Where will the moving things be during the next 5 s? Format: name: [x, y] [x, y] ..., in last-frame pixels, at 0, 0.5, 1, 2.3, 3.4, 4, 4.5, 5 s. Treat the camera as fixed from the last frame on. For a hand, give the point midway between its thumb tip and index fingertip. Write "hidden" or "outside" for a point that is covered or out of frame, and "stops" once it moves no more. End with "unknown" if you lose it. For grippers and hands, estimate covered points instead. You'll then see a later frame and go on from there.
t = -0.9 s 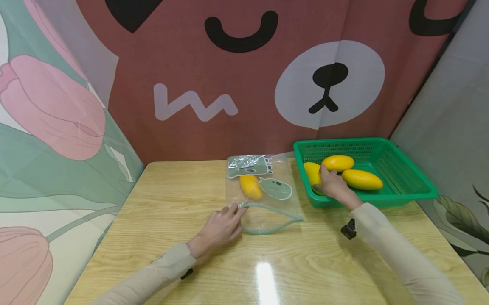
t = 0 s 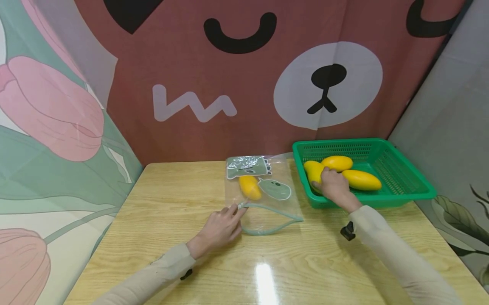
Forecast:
large curved yellow mango: [316, 174] [316, 170] [319, 166] [323, 160] [321, 158] [318, 160] [316, 163] [312, 166]
right hand: [323, 182] [323, 177] [325, 173] [331, 163] [330, 162] [327, 164] [325, 166] [321, 169]

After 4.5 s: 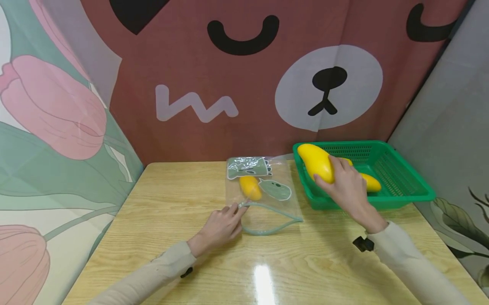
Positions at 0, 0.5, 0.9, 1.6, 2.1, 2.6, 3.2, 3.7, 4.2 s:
large curved yellow mango: [316, 164] [313, 166] [311, 170] [304, 178] [299, 183] [294, 189] [290, 196] [287, 204] [283, 215]
right hand: [325, 167] [322, 170] [319, 174] [313, 182] [308, 187] [304, 193] [302, 202] [299, 210] [296, 221]

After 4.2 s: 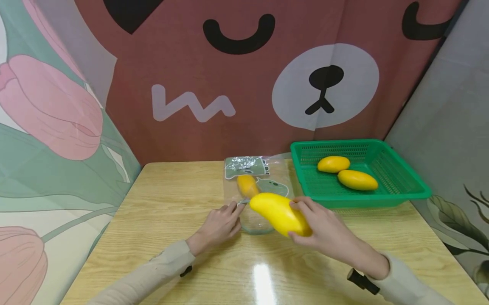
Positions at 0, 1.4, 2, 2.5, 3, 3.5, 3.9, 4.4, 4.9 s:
large curved yellow mango: [280, 214] [275, 229] [273, 230] [272, 229] [270, 228] [270, 231] [268, 228] stops
right hand: [292, 220] [286, 235] [282, 236] [280, 235] [277, 235] [277, 240] [271, 238] stops

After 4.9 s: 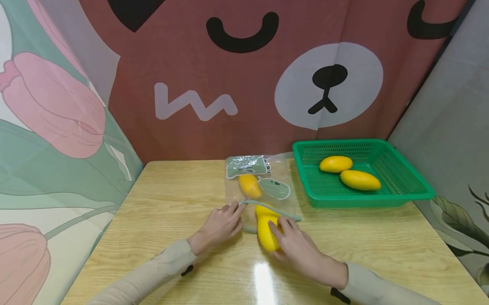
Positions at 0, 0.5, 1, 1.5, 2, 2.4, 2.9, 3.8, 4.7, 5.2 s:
large curved yellow mango: [268, 227] [268, 220] [269, 218] [270, 213] [270, 211] [272, 201] [275, 194] stops
right hand: [272, 239] [270, 238] [270, 233] [273, 228] [268, 235] [270, 226] [276, 220] [276, 233] [281, 229] [285, 222]

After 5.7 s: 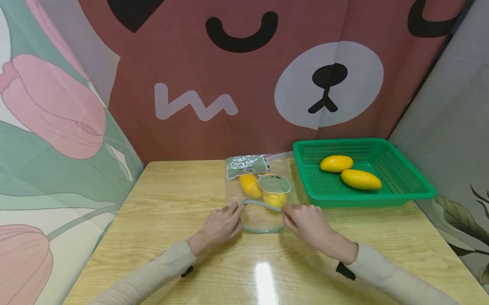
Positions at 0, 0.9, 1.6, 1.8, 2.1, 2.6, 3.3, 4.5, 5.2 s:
right hand: [289, 216] [296, 205] [304, 195] [305, 192] [310, 187] [318, 181] [329, 177] [344, 173] [350, 171]

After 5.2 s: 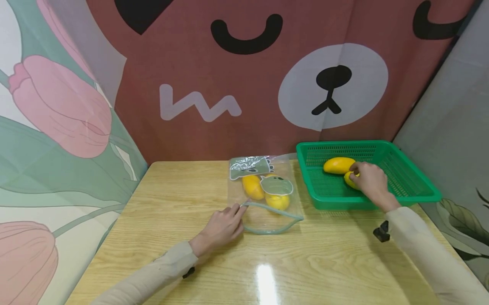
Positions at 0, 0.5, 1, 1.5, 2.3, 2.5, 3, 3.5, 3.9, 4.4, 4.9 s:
right hand: [353, 173] [361, 174] [366, 175] [364, 179] [363, 182] [363, 183] [363, 184] [362, 182] stops

